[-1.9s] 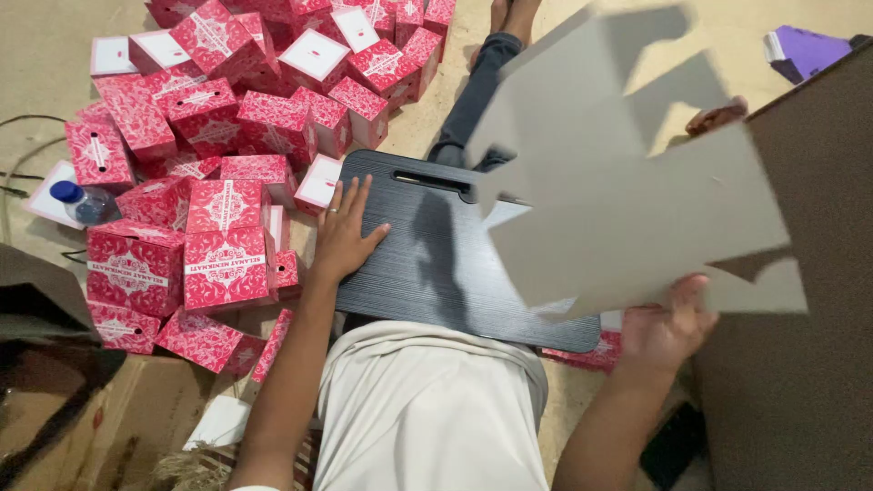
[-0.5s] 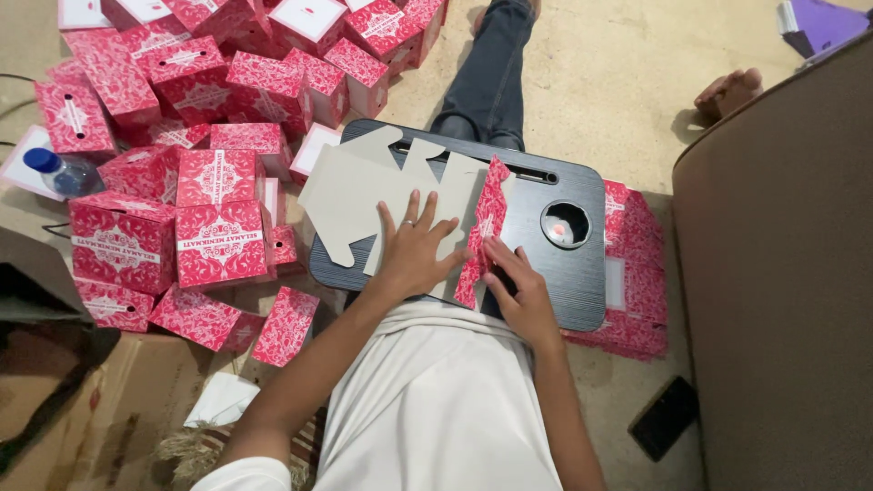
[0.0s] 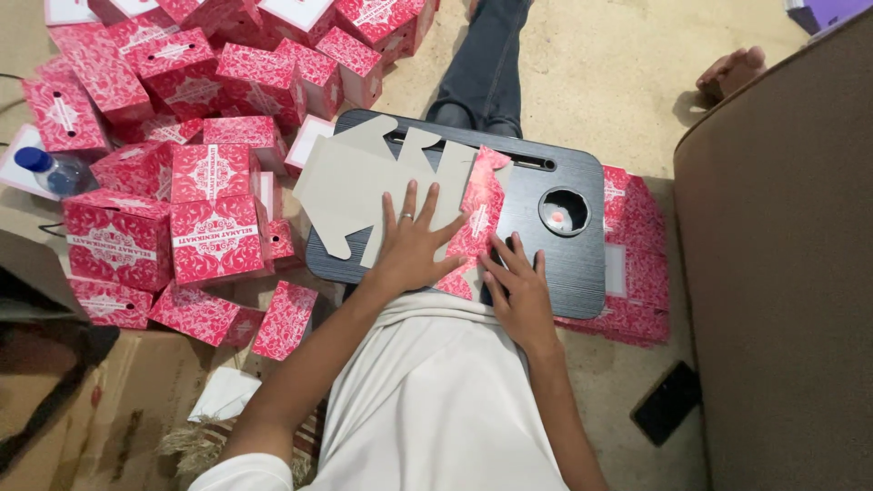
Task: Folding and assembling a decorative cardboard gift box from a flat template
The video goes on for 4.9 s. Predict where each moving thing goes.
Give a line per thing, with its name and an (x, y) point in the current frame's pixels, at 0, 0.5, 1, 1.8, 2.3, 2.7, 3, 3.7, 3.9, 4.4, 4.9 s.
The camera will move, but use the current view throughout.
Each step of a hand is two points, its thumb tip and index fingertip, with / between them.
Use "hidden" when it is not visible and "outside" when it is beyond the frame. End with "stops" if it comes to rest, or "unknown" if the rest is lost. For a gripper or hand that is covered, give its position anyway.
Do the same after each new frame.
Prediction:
pink patterned cardboard box template: (402, 202) (404, 204) (404, 204) (405, 202) (402, 200) (397, 199) (431, 192) (464, 164) (478, 174) (557, 201) (501, 187)
left hand: (468, 262)/(465, 215) (468, 261)/(466, 219) (468, 261)/(467, 220) (469, 262)/(467, 219) (471, 260)/(462, 210) (471, 247)/(463, 231) (486, 230)/(488, 219) (461, 232)/(463, 223) (461, 233)/(465, 229) (478, 246)/(469, 243) (501, 254)/(489, 240)
right hand: (484, 276)/(476, 256) (496, 243)/(490, 225) (500, 218)/(496, 201) (485, 274)/(481, 254) (493, 235)/(490, 218) (479, 261)/(493, 238) (509, 248)/(491, 251) (479, 236)/(477, 266) (477, 244)/(476, 268) (523, 238)/(504, 250) (516, 243)/(511, 280)

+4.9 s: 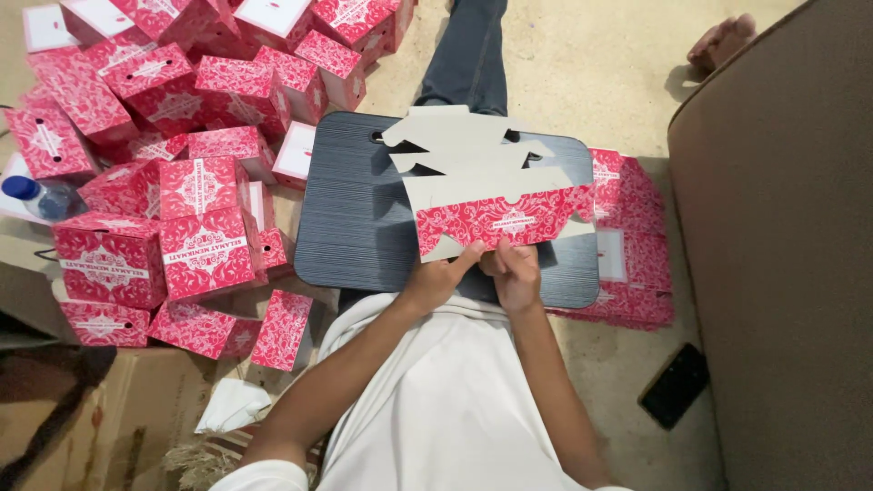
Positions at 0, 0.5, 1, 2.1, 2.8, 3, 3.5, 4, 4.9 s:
pink patterned cardboard box template: (484, 181) (482, 181) (497, 181) (442, 203) (456, 233) (456, 232) (449, 218) (517, 187) (493, 208)
left hand: (489, 249)/(477, 235) (482, 247)/(469, 270) (368, 219)/(373, 208) (400, 239)/(408, 234) (399, 266)/(407, 255) (397, 263)/(406, 252) (343, 228)/(341, 220) (384, 203)/(382, 197) (486, 260)/(486, 273)
right hand: (504, 237)/(502, 274) (546, 229)/(535, 267) (537, 244)/(543, 271) (473, 243)/(470, 241) (475, 276)/(469, 272) (472, 269)/(471, 277) (478, 256)/(485, 276) (537, 217)/(515, 234) (477, 256)/(479, 269)

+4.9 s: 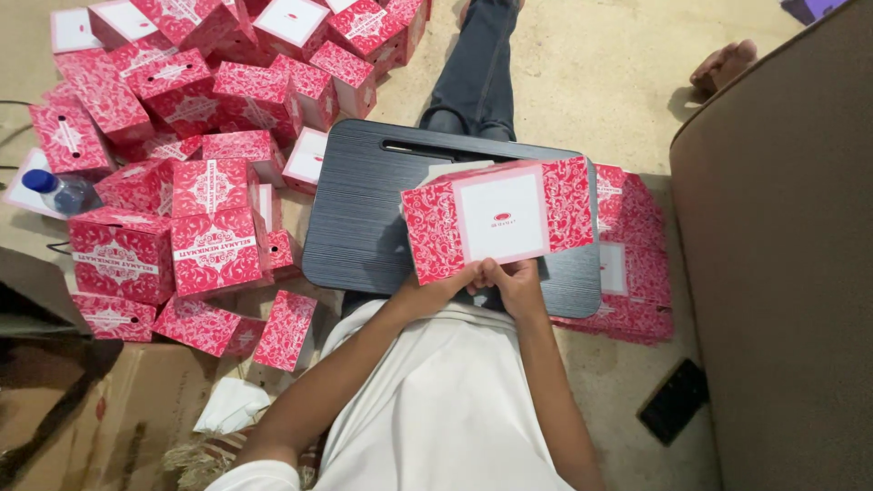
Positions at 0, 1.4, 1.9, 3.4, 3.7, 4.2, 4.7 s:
pink patterned cardboard box template: (498, 215) (441, 210) (443, 213) (441, 211) (442, 211) (449, 222) (460, 206)
left hand: (489, 266)/(488, 279) (452, 276)/(463, 239) (452, 281)/(464, 239) (459, 283)/(463, 217) (458, 291)/(470, 230) (457, 292)/(476, 238) (460, 269)/(476, 232)
right hand: (480, 262)/(481, 276) (460, 288)/(455, 275) (506, 256)/(507, 246) (507, 275)/(511, 281) (482, 279)/(481, 282) (462, 281)/(459, 288) (484, 244)/(474, 275)

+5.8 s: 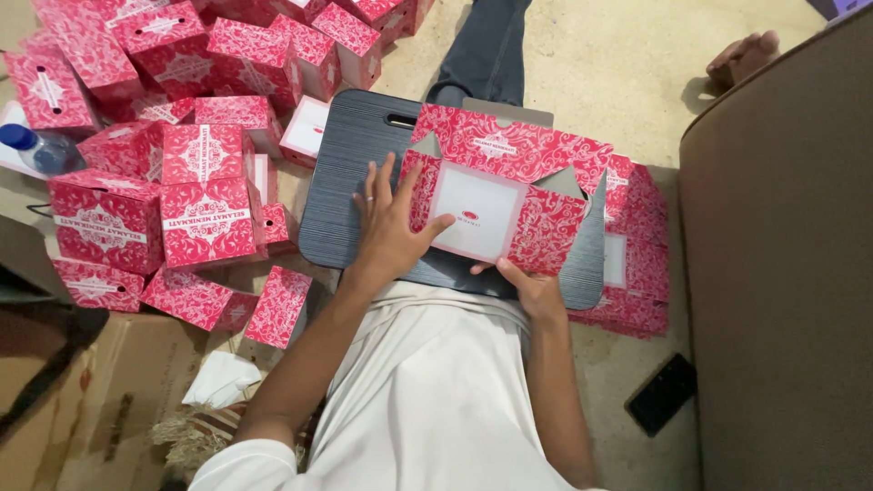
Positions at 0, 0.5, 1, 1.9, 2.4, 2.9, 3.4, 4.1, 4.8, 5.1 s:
pink patterned cardboard box template: (498, 188) (488, 205) (489, 187) (465, 206) (422, 191) (424, 178) (421, 177) (419, 175) (439, 185) (469, 202)
left hand: (456, 219)/(417, 167) (460, 200)/(429, 179) (440, 201)/(416, 186) (329, 155)/(326, 125) (449, 238)/(457, 202) (461, 242)/(457, 197) (453, 244)/(454, 201) (451, 246)/(453, 201) (434, 208)/(412, 150) (437, 219)/(428, 159)
right hand: (501, 258)/(483, 259) (484, 274)/(491, 243) (493, 275)/(484, 262) (529, 237)/(573, 220) (435, 276)/(465, 220) (463, 289)/(482, 229) (502, 217)/(530, 166) (516, 214)/(546, 167) (505, 266)/(495, 252) (458, 260)/(463, 279)

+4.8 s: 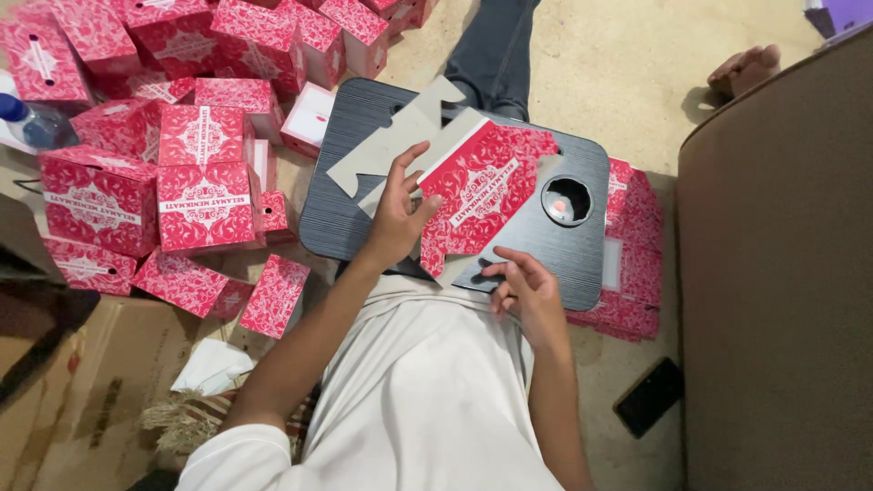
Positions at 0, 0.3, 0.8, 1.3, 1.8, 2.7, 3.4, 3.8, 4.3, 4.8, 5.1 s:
pink patterned cardboard box template: (447, 180) (476, 198) (513, 186) (492, 200) (476, 203) (462, 206) (464, 162) (463, 161) (470, 156) stops
left hand: (442, 203)/(422, 144) (445, 214)/(439, 153) (486, 235)/(479, 268) (524, 249)/(505, 271) (520, 256)/(507, 255) (454, 244)/(438, 253) (428, 248)/(486, 234) (477, 279)/(470, 192) (467, 237)/(472, 209) (465, 240)/(471, 204) (460, 253)/(467, 208)
right hand: (508, 264)/(498, 250) (461, 256)/(466, 275) (494, 234)/(483, 261) (557, 223)/(517, 259) (561, 214)/(520, 222) (546, 217)/(496, 225) (567, 213)/(533, 189) (484, 261)/(498, 226) (455, 293)/(447, 275) (456, 292)/(449, 278) (469, 278)/(460, 266)

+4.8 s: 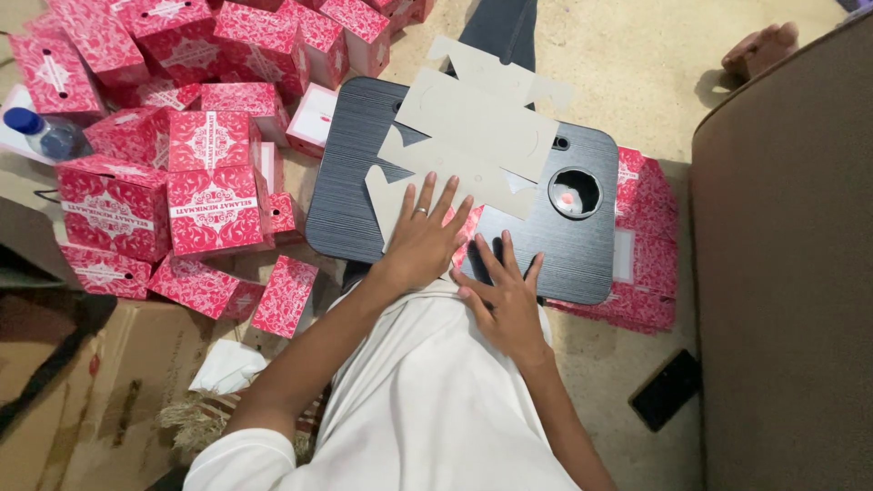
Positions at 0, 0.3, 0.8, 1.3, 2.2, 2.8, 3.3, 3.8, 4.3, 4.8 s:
pink patterned cardboard box template: (464, 150) (466, 152) (468, 154) (467, 154) (478, 159) (476, 158) (475, 156) (477, 156) (484, 157) (469, 168)
left hand: (466, 238)/(471, 201) (461, 251)/(468, 205) (457, 273)/(466, 205) (459, 276)/(465, 207) (446, 268)/(466, 226) (445, 268)/(478, 188) (449, 272)/(472, 197) (444, 267)/(468, 199) (507, 252)/(497, 182) (478, 270)/(467, 208)
right hand: (458, 291)/(450, 277) (471, 276)/(461, 264) (470, 277)/(460, 266) (488, 227)/(479, 219) (482, 252)/(505, 204) (451, 253)/(482, 194) (431, 262)/(492, 166) (443, 253)/(480, 188) (469, 222)/(494, 173) (478, 288)/(497, 257)

